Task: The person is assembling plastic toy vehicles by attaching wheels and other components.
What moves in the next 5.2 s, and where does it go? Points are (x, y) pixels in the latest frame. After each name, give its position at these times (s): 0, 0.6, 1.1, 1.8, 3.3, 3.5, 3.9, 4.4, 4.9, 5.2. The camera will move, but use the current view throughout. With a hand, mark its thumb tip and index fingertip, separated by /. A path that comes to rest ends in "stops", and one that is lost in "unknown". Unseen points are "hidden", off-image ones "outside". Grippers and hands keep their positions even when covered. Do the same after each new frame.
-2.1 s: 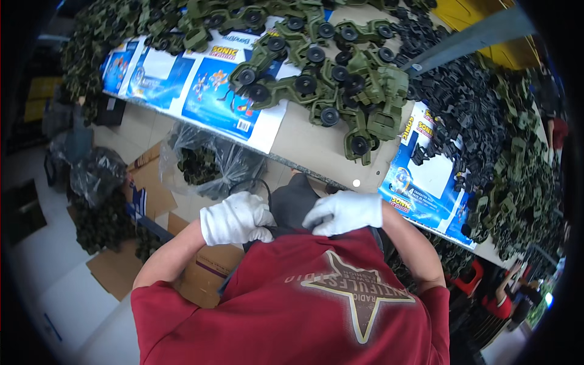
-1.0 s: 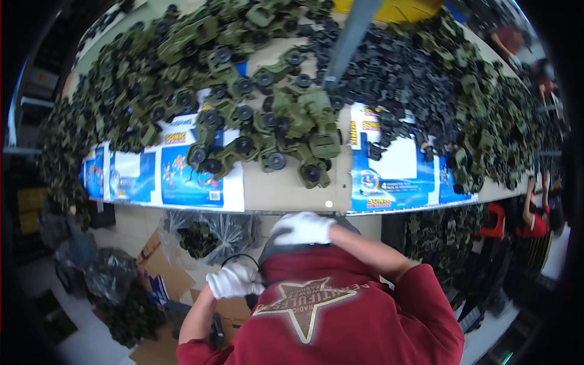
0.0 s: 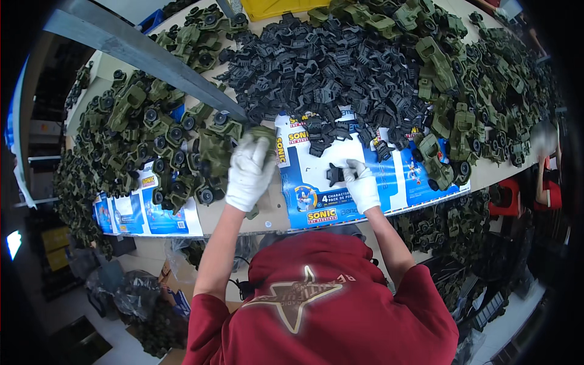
green toy jeep: (258, 151) (287, 138) (297, 209) (294, 220) (409, 105) hidden hidden hidden hidden hidden
green toy jeep: (216, 153) (216, 153) (216, 153) (216, 153) (216, 153) (227, 151) (235, 169) (307, 173) (314, 187) (310, 203)
black plastic grille piece: (335, 174) (335, 175) (326, 163) (321, 174) hidden hidden hidden hidden hidden hidden
black plastic grille piece: hidden hidden hidden hidden hidden hidden (352, 142) (351, 173) (354, 171) (344, 172)
left hand: (273, 161)/(265, 140) (297, 151)/(280, 127) (309, 212)/(313, 193) (305, 221)/(313, 195) (244, 161)/(220, 145) (252, 165)/(233, 141) (261, 199)/(235, 181) (321, 216)/(316, 188) (315, 207)/(314, 176) (327, 209)/(325, 178)
right hand: (345, 170)/(347, 164) (335, 186)/(339, 165) (332, 188)/(328, 156) (336, 188)/(321, 168) (423, 132)/(407, 116) (372, 125)/(372, 118) (349, 144)/(349, 144) (362, 179)/(375, 164) (353, 182)/(359, 161) (356, 184)/(349, 166)

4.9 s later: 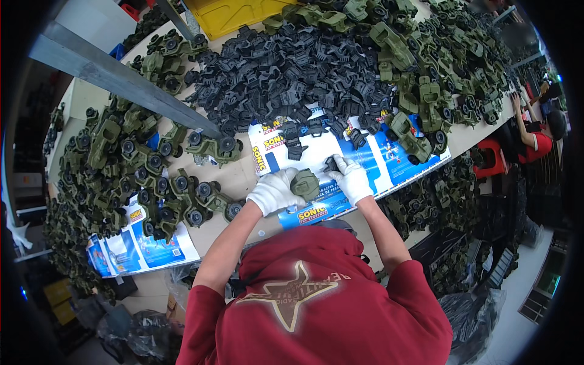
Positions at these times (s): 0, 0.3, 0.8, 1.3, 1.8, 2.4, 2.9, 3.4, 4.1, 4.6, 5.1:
green toy jeep: (297, 187) (296, 201) (296, 212) (296, 203) (283, 217) (324, 169) hidden hidden hidden hidden hidden
green toy jeep: (217, 201) (217, 201) (217, 201) (217, 201) (217, 201) (217, 201) (229, 203) (260, 192) (281, 215) (282, 217) (277, 218)
black plastic grille piece: (332, 164) (321, 164) (320, 170) (299, 159) (278, 180) hidden hidden hidden hidden hidden hidden
black plastic grille piece: hidden hidden hidden hidden hidden hidden (351, 135) (341, 162) (296, 167) (295, 169) (280, 172)
left hand: (302, 206)/(294, 176) (314, 202)/(305, 174) (312, 208)/(302, 184) (309, 199)/(277, 167) (296, 219)/(271, 171) (237, 192)/(224, 188) (235, 199)/(216, 200) (279, 203)/(252, 188) (298, 211)/(286, 184) (299, 211)/(288, 187) (286, 211)/(263, 163)
right hand: (333, 174)/(335, 154) (336, 172)/(325, 158) (335, 179)/(318, 165) (311, 165)/(301, 157) (282, 195)/(278, 173) (337, 154)/(327, 149) (348, 138)/(359, 126) (341, 169)/(348, 153) (314, 171)/(297, 159) (312, 173)/(294, 163) (292, 165)/(277, 168)

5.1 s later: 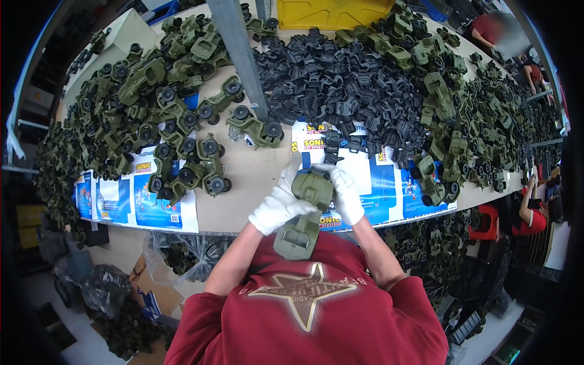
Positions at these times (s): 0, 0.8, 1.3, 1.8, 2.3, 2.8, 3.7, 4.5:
green toy jeep: (255, 128) (255, 128) (255, 126) (268, 186) (265, 199) (267, 197) (293, 217) (299, 216)
black plastic grille piece: (331, 157) (331, 157) (331, 157) (331, 157) (339, 166) (347, 176) (308, 181) (280, 180)
left hand: (320, 208)/(305, 158) (304, 178)/(295, 164) (263, 146)/(267, 122) (284, 172)/(266, 158) (278, 203)/(261, 167) (282, 191)/(277, 176) (313, 209)/(309, 185) (308, 206)/(299, 163)
right hand: (333, 168)/(315, 167) (309, 210)/(302, 193) (372, 135)/(373, 133) (343, 177)/(345, 173) (339, 169)/(339, 174) (351, 184)/(345, 167) (331, 180)/(313, 168) (312, 180)/(311, 162)

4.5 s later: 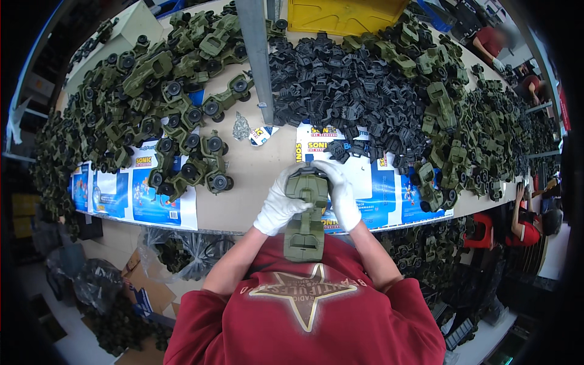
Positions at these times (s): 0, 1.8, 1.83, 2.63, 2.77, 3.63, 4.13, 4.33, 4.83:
green toy jeep: (185, 178) (211, 184) (220, 187) (312, 214) (311, 214) (314, 209) (307, 214) (305, 221) (331, 196)
black plastic grille piece: hidden (331, 171) (330, 176) (334, 170) (333, 169) (336, 167) (313, 171) (310, 182) hidden
left hand: (315, 205)/(306, 162) (218, 187)/(203, 167) (227, 190)/(213, 168) (320, 214)/(319, 201) (320, 214)/(319, 201) (322, 210)/(325, 197) (318, 199)/(309, 163) (314, 202)/(305, 173) (262, 163)/(247, 151)
right hand: (319, 179)/(317, 162) (330, 179)/(332, 160) (329, 183)/(331, 165) (352, 177)/(333, 165) (352, 179)/(333, 166) (351, 166)/(333, 164) (326, 173)/(315, 168) (308, 197)/(316, 172) (348, 185)/(338, 177)

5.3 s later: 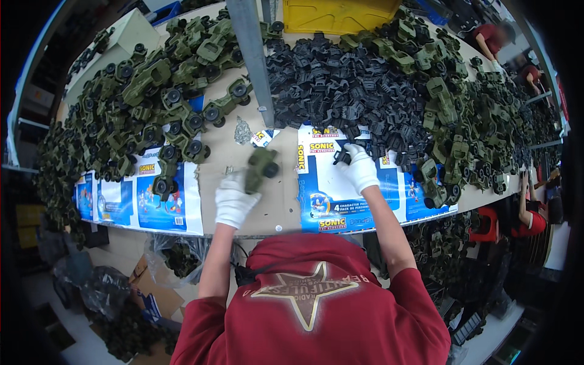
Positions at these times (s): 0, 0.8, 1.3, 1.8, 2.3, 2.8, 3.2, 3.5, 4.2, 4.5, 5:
green toy jeep: (255, 173) (275, 169) (309, 206) (310, 215) (310, 218) (288, 224) (312, 192) (473, 69) hidden hidden hidden
green toy jeep: (185, 141) (185, 141) (185, 141) (185, 141) (185, 141) (185, 141) (185, 141) (182, 144) (255, 181) (259, 182) (296, 198)
black plastic grille piece: (342, 157) (350, 175) (338, 166) (332, 173) (321, 172) (300, 186) hidden hidden hidden hidden hidden
black plastic grille piece: hidden hidden hidden hidden hidden hidden hidden hidden (366, 172) (377, 190) (347, 160)
left hand: (252, 192)/(242, 170) (276, 159)/(247, 152) (315, 202)/(305, 171) (326, 211)/(316, 178) (328, 204)/(316, 165) (312, 214)/(295, 179) (239, 152)/(216, 143) (205, 152)/(181, 145) (273, 204)/(275, 166) (259, 205)/(267, 160) (304, 202)/(301, 178)
right hand: (342, 161)/(348, 146) (343, 182)/(356, 164) (348, 173)/(337, 157) (348, 180)/(328, 166) (337, 164)/(318, 168) (302, 201)/(305, 178) (340, 181)/(331, 175) (448, 123)/(441, 109) (355, 175)/(365, 165) (364, 188)/(376, 181) (355, 168)/(353, 154)

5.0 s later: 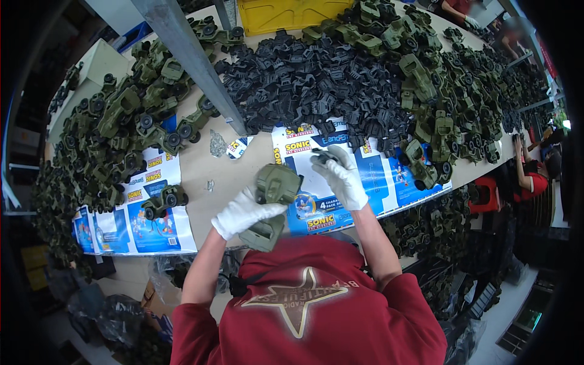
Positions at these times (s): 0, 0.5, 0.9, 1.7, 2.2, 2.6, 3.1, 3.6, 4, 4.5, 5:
green toy jeep: (271, 206) (289, 219) (291, 225) (280, 229) (281, 220) (439, 45) hidden hidden hidden hidden hidden
green toy jeep: (164, 202) (164, 202) (164, 202) (164, 202) (164, 202) (162, 199) (238, 204) (268, 212) (260, 197) (281, 211) (284, 218)
black plastic grille piece: (323, 157) (310, 172) (312, 177) (285, 181) hidden hidden hidden hidden hidden hidden hidden
black plastic grille piece: hidden hidden hidden hidden hidden (350, 141) (353, 145) (330, 174) (339, 181) (307, 168) (304, 174)
left hand: (283, 207)/(278, 182) (305, 216)/(305, 192) (306, 221)/(305, 196) (296, 214)/(282, 173) (285, 198)/(267, 169) (176, 216)/(159, 186) (254, 211)/(233, 189) (277, 228)/(259, 193) (270, 212)/(250, 174) (296, 207)/(287, 189) (307, 211)/(295, 184)
right hand: (332, 164)/(328, 149) (325, 174)/(311, 164) (330, 180)/(308, 170) (295, 198)/(292, 176) (296, 208)/(289, 196) (446, 95)/(431, 81) (354, 149)/(359, 141) (327, 174)/(337, 157) (335, 188)/(344, 176) (324, 173)/(311, 161) (328, 177)/(310, 168)

